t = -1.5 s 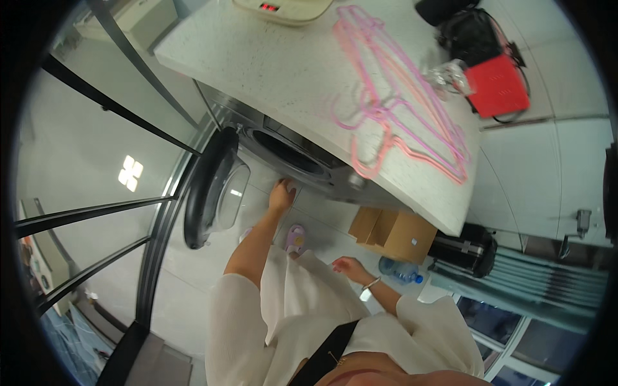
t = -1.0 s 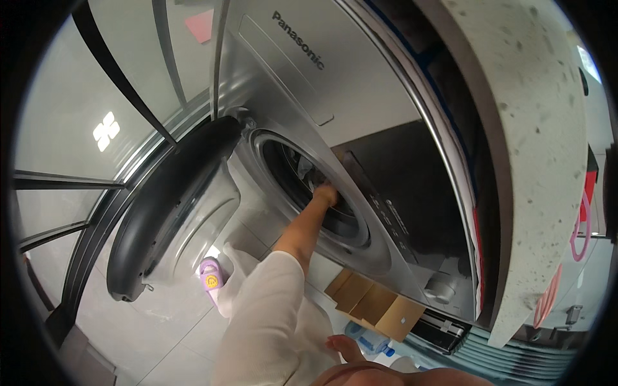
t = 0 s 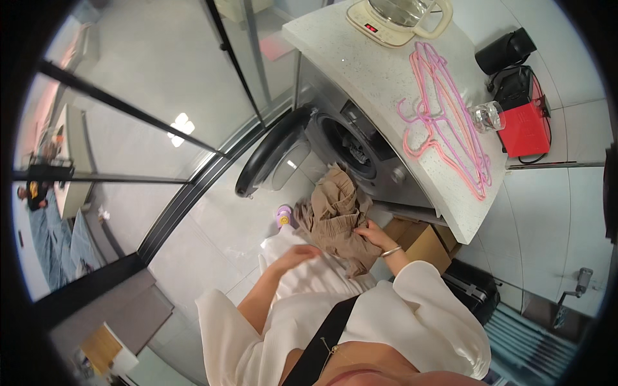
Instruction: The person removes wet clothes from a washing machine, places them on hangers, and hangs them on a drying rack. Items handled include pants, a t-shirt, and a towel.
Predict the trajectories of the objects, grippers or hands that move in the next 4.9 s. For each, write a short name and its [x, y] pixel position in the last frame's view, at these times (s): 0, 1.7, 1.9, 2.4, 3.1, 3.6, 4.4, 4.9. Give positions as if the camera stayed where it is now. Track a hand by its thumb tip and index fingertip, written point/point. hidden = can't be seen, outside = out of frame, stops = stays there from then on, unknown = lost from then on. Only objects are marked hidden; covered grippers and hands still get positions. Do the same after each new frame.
brown shorts: [336, 218] [236, 376] [226, 346] [239, 350] [254, 320] [268, 288] [251, 337] [233, 313]
purple plastic hanger: [452, 114] [452, 114] [452, 114] [452, 114] [452, 114] [452, 114] [445, 110] [516, 122]
left hand: [311, 253]/[316, 250] [214, 362]/[192, 375] [224, 347]/[208, 346] [176, 366]/[174, 355] [178, 320]/[185, 306] [208, 335]/[199, 324] [203, 350]/[191, 344] [179, 328]/[164, 322]
right hand: [354, 228]/[349, 217] [197, 372]/[175, 377] [174, 344]/[153, 347] [274, 310]/[271, 290] [270, 318]/[277, 309] [365, 288]/[355, 283] [439, 116]/[431, 105] [513, 154]/[520, 132]

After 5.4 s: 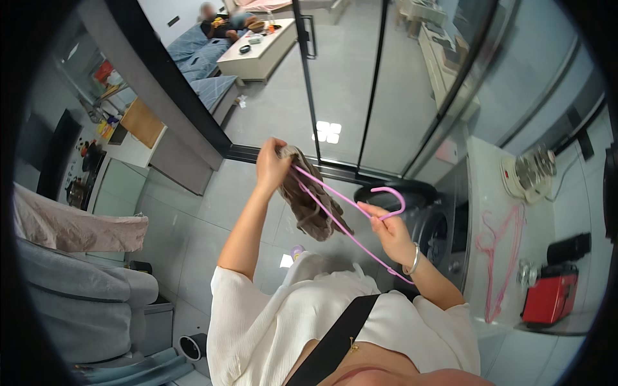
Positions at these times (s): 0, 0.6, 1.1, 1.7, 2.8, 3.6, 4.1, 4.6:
brown shorts: [309, 198] [250, 146] [211, 83] [189, 110] [143, 169] [44, 192] hidden [36, 222]
purple plastic hanger: [352, 217] [261, 121] [234, 25] [166, 65] [103, 149] [27, 169] hidden hidden
left hand: [287, 154]/[281, 144] [233, 115]/[232, 101] [187, 51]/[189, 44] [134, 108]/[133, 101] [100, 179]/[97, 181] [68, 213]/[63, 216] [70, 227]/[67, 230] [78, 223]/[77, 228]
right hand: [371, 219]/[360, 206] [279, 118]/[274, 116] [240, 84]/[236, 70] [231, 53]/[228, 55] [126, 125]/[125, 130] [31, 171]/[27, 174] unknown

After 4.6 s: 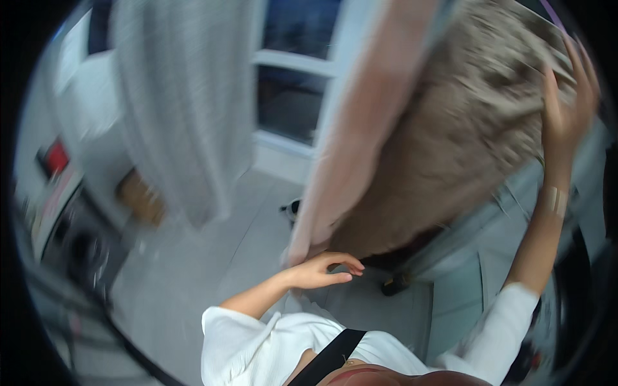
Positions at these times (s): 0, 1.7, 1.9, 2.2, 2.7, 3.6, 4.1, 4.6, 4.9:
blue-grey t-shirt: hidden [86, 243] [86, 243] [86, 243] [93, 247] [77, 239] [78, 232] [69, 220] [64, 215]
left hand: [351, 279]/[362, 269] [101, 257]/[103, 257] [100, 262]/[102, 262] [95, 252]/[97, 253] [100, 256]/[102, 257] [82, 230]/[85, 232] [94, 221]/[101, 231] [79, 241]/[77, 256] [60, 233]/[60, 237]
right hand: [551, 79]/[573, 54] [168, 228]/[168, 229] [123, 228]/[126, 230] [92, 246]/[93, 245] [97, 245]/[97, 246] [85, 228]/[88, 235] [71, 236]/[71, 241] [59, 219]/[58, 228] [55, 228]/[56, 234]

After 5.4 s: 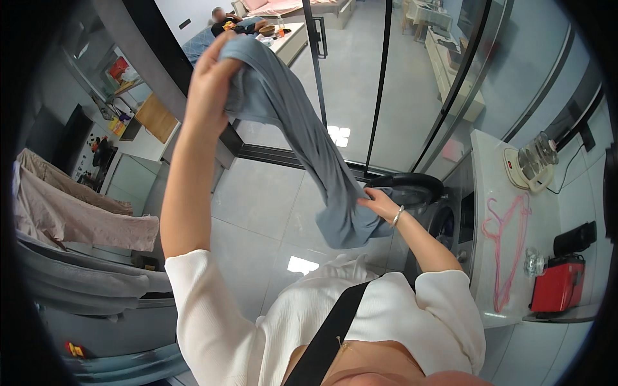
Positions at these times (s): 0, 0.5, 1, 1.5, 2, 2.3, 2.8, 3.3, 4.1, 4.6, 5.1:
blue-grey t-shirt: [304, 140] [304, 114] [273, 152] [227, 163] [225, 181] [229, 179] [195, 172] [191, 176] [302, 219] [311, 241] [301, 228]
left hand: [241, 50]/[250, 42] [254, 12]/[265, 7] [133, 54]/[145, 48] [110, 71]/[122, 59] [81, 131]/[88, 124] [84, 142]/[90, 134] [118, 109]/[128, 97] [109, 93]/[117, 79] [275, 209]/[269, 169] [302, 213]/[311, 202] [296, 190]/[303, 186]
right hand: [358, 200]/[357, 196] [306, 194]/[322, 166] [358, 165]/[363, 158] [313, 207]/[310, 198] [370, 135]/[365, 124] [398, 119]/[392, 117] [313, 190]/[309, 175] [240, 236]/[242, 210] [299, 159]/[290, 170] [317, 206]/[310, 209] [325, 219]/[324, 212]

